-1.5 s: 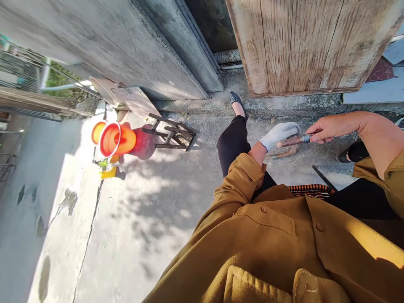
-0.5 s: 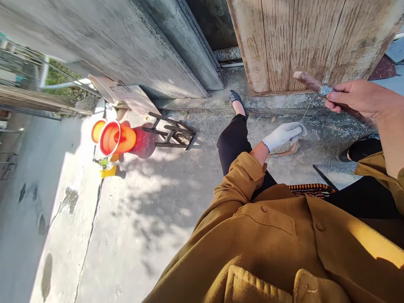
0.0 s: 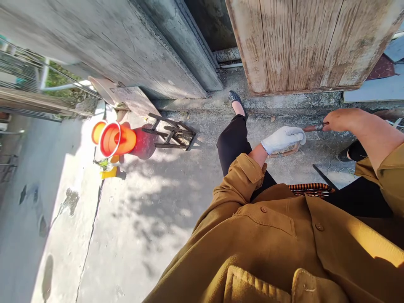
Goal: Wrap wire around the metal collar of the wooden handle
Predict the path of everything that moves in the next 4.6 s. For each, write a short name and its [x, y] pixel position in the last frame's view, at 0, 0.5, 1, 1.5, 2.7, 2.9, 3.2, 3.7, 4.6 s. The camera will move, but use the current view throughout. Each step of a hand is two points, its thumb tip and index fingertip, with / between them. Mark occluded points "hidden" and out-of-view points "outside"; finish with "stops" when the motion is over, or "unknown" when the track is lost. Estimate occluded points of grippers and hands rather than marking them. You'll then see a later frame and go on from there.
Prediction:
wooden handle wound with wire: [321, 127] [317, 128] [314, 129] [314, 113] [314, 101] [309, 125] [308, 149] [321, 98] [317, 97]
curved brown stick: [289, 152] [289, 151] [290, 147] [276, 145] hidden hidden hidden hidden hidden
grey rag: [302, 140] [297, 127] hidden hidden hidden hidden hidden hidden hidden
left hand: [309, 136]/[302, 143] [300, 121]/[298, 131] [301, 129]/[298, 136] [294, 121]/[293, 129] [306, 132]/[302, 140] [304, 136]/[300, 142] [302, 135]/[298, 140] [308, 137]/[302, 144] [303, 131]/[303, 138]

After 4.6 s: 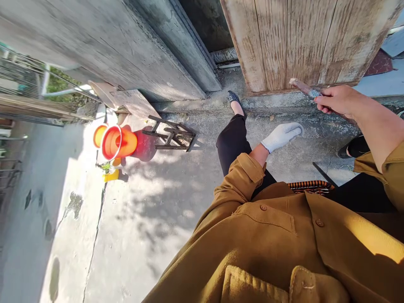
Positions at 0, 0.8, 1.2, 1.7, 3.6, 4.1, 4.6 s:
wooden handle wound with wire: [314, 94] [316, 92] [309, 140] [311, 106] [308, 131] [315, 125] [305, 118]
curved brown stick: hidden hidden hidden hidden [287, 148] [297, 141] [298, 150]
right hand: [309, 102]/[316, 106] [310, 99]/[318, 106] [311, 144]/[319, 141] [305, 117]/[313, 118] [308, 140]/[314, 138] [316, 130]/[324, 128] [302, 125]/[309, 127]

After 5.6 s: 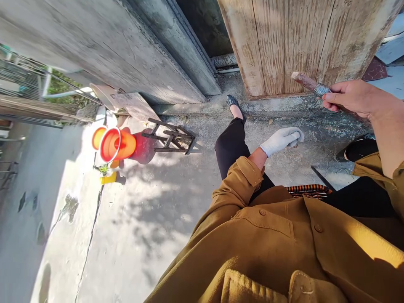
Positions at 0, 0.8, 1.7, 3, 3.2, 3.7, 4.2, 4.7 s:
wooden handle wound with wire: [322, 91] [311, 105] [306, 149] [313, 107] [314, 101] [310, 144] [326, 90] [306, 144]
curved brown stick: [290, 147] [283, 150] [283, 158] [290, 150] [289, 149] [284, 151] [281, 154] [283, 148]
left hand: [305, 132]/[301, 140] [302, 129]/[299, 137] [296, 131]/[295, 135] [301, 130]/[300, 132] [303, 133]/[302, 137] [293, 132]/[293, 136] [301, 134]/[299, 141] [289, 123]/[289, 129]
right hand: [314, 100]/[320, 107] [306, 114]/[314, 118] [311, 154]/[318, 149] unknown

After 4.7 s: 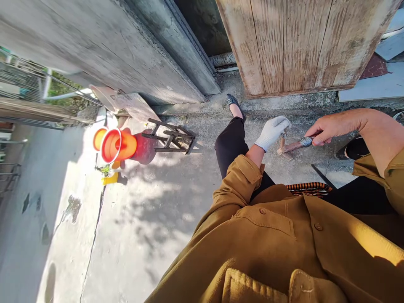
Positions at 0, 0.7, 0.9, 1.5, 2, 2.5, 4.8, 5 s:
wooden handle wound with wire: [306, 142] [313, 114] [308, 148] [314, 99] [303, 138] [312, 101] [320, 145] [334, 97]
curved brown stick: [282, 146] [284, 154] [281, 148] [287, 155] [291, 151] hidden [281, 164] [292, 156]
grey rag: hidden hidden hidden [302, 140] [302, 142] [302, 144] [293, 139] [303, 124]
left hand: [288, 122]/[289, 127] [298, 132]/[297, 138] [293, 127]/[292, 131] [302, 138]/[302, 144] [291, 124]/[290, 130] [306, 141]/[303, 147] [309, 131]/[298, 137] [307, 104]/[308, 122]
right hand: [310, 149]/[315, 147] [316, 120]/[323, 121] [312, 152]/[321, 148] [309, 106]/[318, 110] [308, 144]/[316, 142] [310, 108]/[319, 112] [326, 154]/[333, 148] [330, 108]/[331, 109]

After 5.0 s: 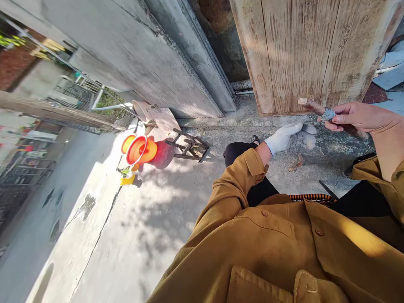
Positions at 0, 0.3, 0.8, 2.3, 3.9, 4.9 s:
wooden handle wound with wire: [329, 115] [329, 100] [326, 98] [314, 121] [314, 126] [346, 103]
curved brown stick: [297, 163] [298, 159] [292, 155] [291, 155] stops
grey rag: [306, 136] [303, 130] [303, 128] [296, 131] hidden [295, 137]
left hand: [308, 120]/[310, 135] [300, 119]/[310, 125] [308, 128]/[306, 125] [301, 131]/[300, 129] [300, 131]/[301, 134] [302, 133]/[300, 138]
right hand: [325, 123]/[329, 124] [324, 109]/[326, 110] [306, 111]/[318, 103] [304, 131]/[309, 128] [299, 135]/[307, 127] [330, 107]/[330, 107]

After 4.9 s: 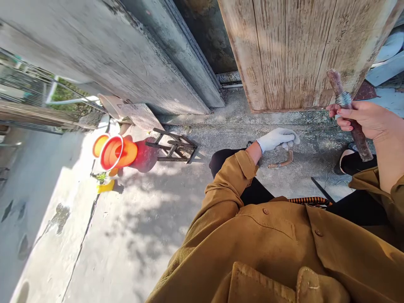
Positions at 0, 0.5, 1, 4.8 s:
wooden handle wound with wire: [347, 108] [324, 119] [333, 135] [313, 137]
curved brown stick: [285, 162] [281, 164] [281, 155] [277, 153]
left hand: [300, 137]/[298, 142] [300, 154]/[300, 154] [294, 130]/[294, 136] [300, 134]/[299, 139]
right hand: [330, 111]/[330, 111] [318, 128]/[328, 123] [331, 139]/[329, 129] [316, 143]/[317, 140]

